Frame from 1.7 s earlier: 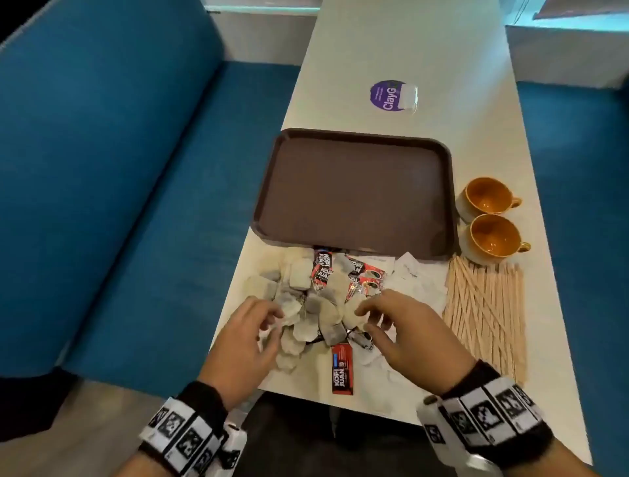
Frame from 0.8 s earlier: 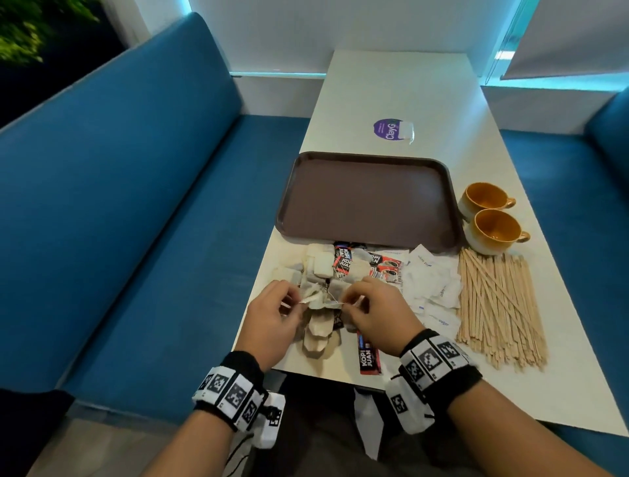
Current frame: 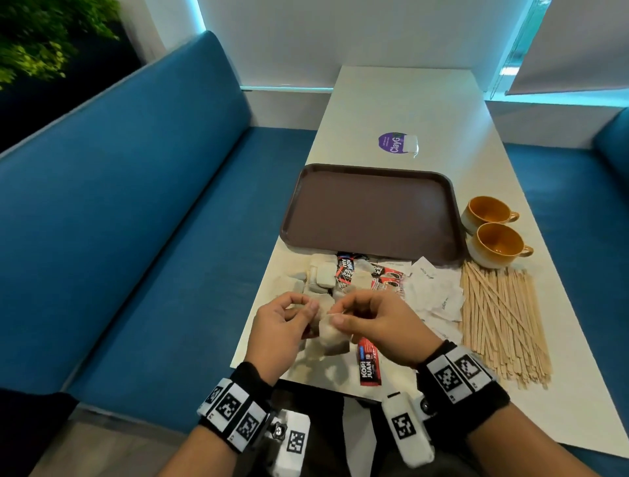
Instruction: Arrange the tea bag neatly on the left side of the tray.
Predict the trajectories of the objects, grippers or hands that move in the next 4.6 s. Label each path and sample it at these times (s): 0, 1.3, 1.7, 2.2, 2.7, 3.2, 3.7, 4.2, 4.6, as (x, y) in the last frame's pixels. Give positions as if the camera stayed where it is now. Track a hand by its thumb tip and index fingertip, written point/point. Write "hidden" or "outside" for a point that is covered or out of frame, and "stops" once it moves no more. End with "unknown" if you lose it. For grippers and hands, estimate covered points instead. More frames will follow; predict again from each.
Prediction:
bunch of tea bags: (331, 331) (278, 339) (282, 316) (288, 325) (291, 341) (281, 325) (280, 318) (284, 318) (294, 331)
grayish tea bag: hidden (345, 304) (343, 302) (336, 269) hidden hidden hidden hidden hidden
grayish tea bag: hidden hidden hidden hidden hidden (356, 277) (354, 282) (351, 262) (296, 329)
red coffee sachet: hidden hidden hidden hidden hidden hidden hidden (326, 280) (313, 270)
left hand: (314, 302)/(315, 307) (279, 308)/(289, 326) (302, 304)/(301, 323) (276, 292)/(310, 313) (280, 295)/(323, 318) (299, 331)/(305, 310) (295, 305)/(306, 311) (300, 314)/(309, 308) (279, 294)/(316, 307)
right hand: (334, 318)/(332, 317) (359, 287)/(360, 286) (351, 308)/(359, 307) (341, 266)/(345, 265) (295, 327)/(294, 325) (359, 263)/(358, 263) (357, 282)/(362, 282) (361, 258)/(363, 258) (301, 325)/(307, 327)

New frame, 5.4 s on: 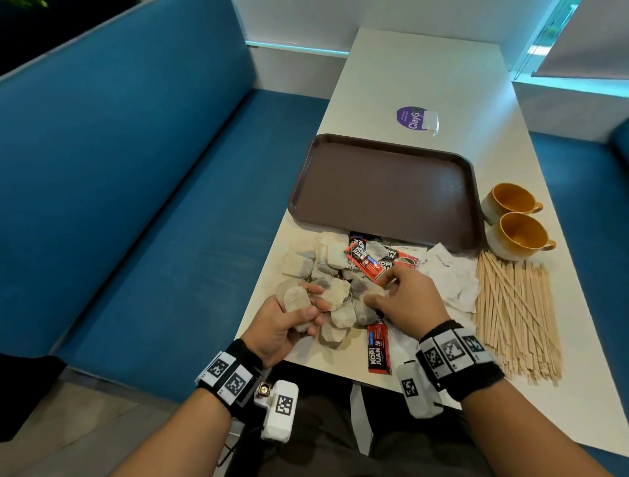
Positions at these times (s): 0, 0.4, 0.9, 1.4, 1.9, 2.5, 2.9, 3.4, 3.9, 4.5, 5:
bunch of tea bags: (294, 300) (293, 303) (305, 328) (301, 306) (290, 299) (295, 300) (303, 313) (300, 305) (293, 299) (294, 303) (305, 311)
grayish tea bag: hidden hidden hidden hidden hidden (358, 274) (323, 301) hidden hidden hidden hidden
grayish tea bag: hidden hidden hidden hidden hidden hidden hidden hidden (335, 292) (354, 276) (306, 306)
left hand: (318, 310)/(321, 292) (311, 292)/(315, 294) (295, 278)/(327, 305) (328, 313)/(329, 307) (317, 299)/(316, 282) (321, 318)/(316, 288) (298, 277)/(322, 299) (323, 313)/(327, 298) (319, 308)/(314, 288) (308, 288)/(314, 290) (291, 274)/(326, 290)
right hand: (365, 295)/(380, 287) (371, 282)/(376, 280) (316, 319)/(307, 307) (313, 303)/(314, 284) (328, 291)/(350, 290) (362, 278)/(364, 267) (336, 301)/(312, 297) (315, 309)/(309, 285) (333, 288)/(355, 300) (368, 270)/(368, 272) (315, 290)/(317, 287)

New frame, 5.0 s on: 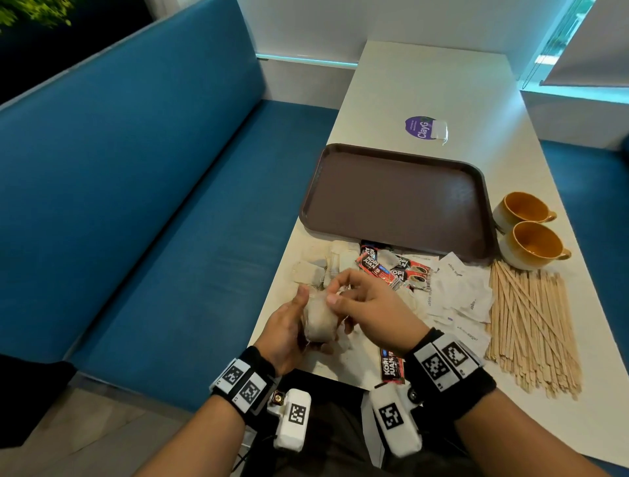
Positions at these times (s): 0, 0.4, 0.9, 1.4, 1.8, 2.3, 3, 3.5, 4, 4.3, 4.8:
bunch of tea bags: (318, 320) (313, 317) (302, 312) (302, 312) (313, 324) (313, 309) (271, 315) (316, 316) (307, 310) (294, 307) (301, 306)
grayish tea bag: hidden hidden (341, 295) (354, 276) (314, 327) hidden hidden hidden hidden hidden hidden
left hand: (304, 282)/(339, 299) (338, 319)/(338, 306) (324, 311)/(321, 301) (311, 288)/(320, 294) (296, 284)/(332, 295) (343, 325)/(337, 297) (294, 308)/(295, 300) (296, 281)/(327, 290) (334, 324)/(334, 303) (321, 313)/(312, 300) (327, 316)/(320, 298)
right hand: (329, 299)/(331, 296) (323, 310)/(324, 306) (344, 305)/(343, 285) (359, 269)/(359, 269) (314, 320)/(317, 320) (351, 291)/(358, 290) (353, 312)/(353, 313) (331, 306)/(335, 306) (337, 292)/(341, 293) (343, 303)/(351, 289) (355, 287)/(358, 288)

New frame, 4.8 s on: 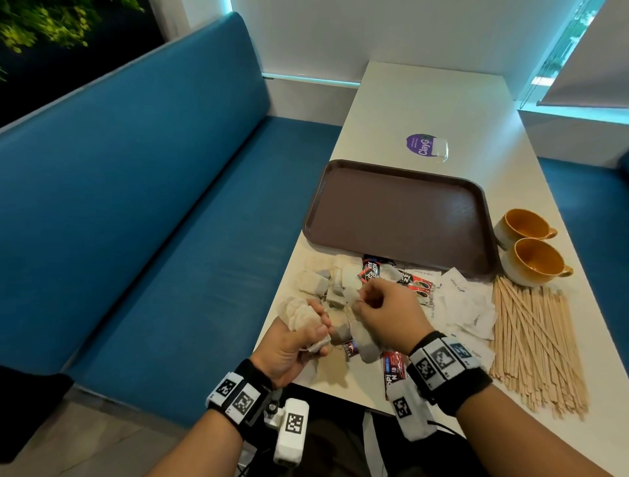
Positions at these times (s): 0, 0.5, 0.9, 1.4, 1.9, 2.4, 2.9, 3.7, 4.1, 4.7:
bunch of tea bags: (304, 321) (308, 319) (297, 328) (231, 324) (266, 321) (312, 314) (308, 312) (306, 317) stops
grayish tea bag: hidden hidden hidden hidden hidden hidden hidden (365, 340) (360, 339) (353, 298)
left hand: (330, 330)/(324, 312) (321, 316)/(330, 304) (324, 348)/(322, 316) (259, 332)/(253, 311) (293, 329)/(287, 307) (311, 297)/(333, 301) (327, 314)/(333, 299) (328, 330)/(323, 300) (310, 301)/(324, 298) (334, 335)/(329, 301)
right hand: (358, 302)/(361, 303) (321, 333)/(325, 325) (314, 316)/(332, 323) (288, 334)/(282, 305) (315, 313)/(316, 309) (329, 310)/(334, 296) (327, 336)/(318, 323) (362, 348)/(363, 331) (359, 335)/(352, 322) (360, 290)/(360, 287)

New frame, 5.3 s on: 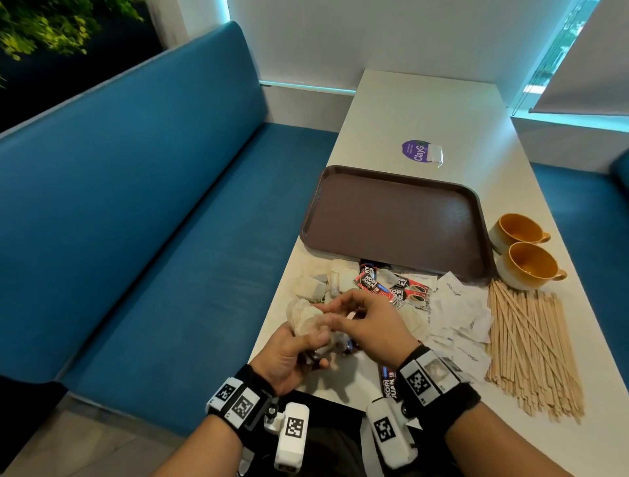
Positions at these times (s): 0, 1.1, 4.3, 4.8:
left hand: (335, 338)/(339, 312) (327, 332)/(321, 302) unknown
right hand: (324, 318)/(330, 313) (376, 331)/(379, 327) unknown

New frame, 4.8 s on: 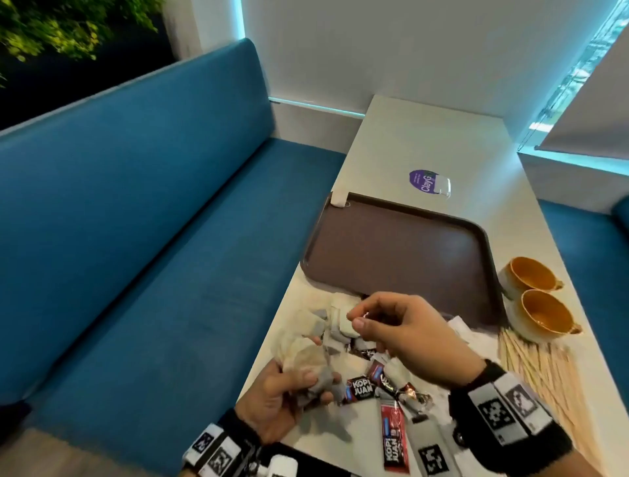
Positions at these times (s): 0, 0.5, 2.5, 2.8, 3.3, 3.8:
left hand: (324, 391)/(329, 351) (322, 375)/(333, 348) unknown
right hand: (353, 323)/(351, 322) (325, 359)/(327, 363) unknown

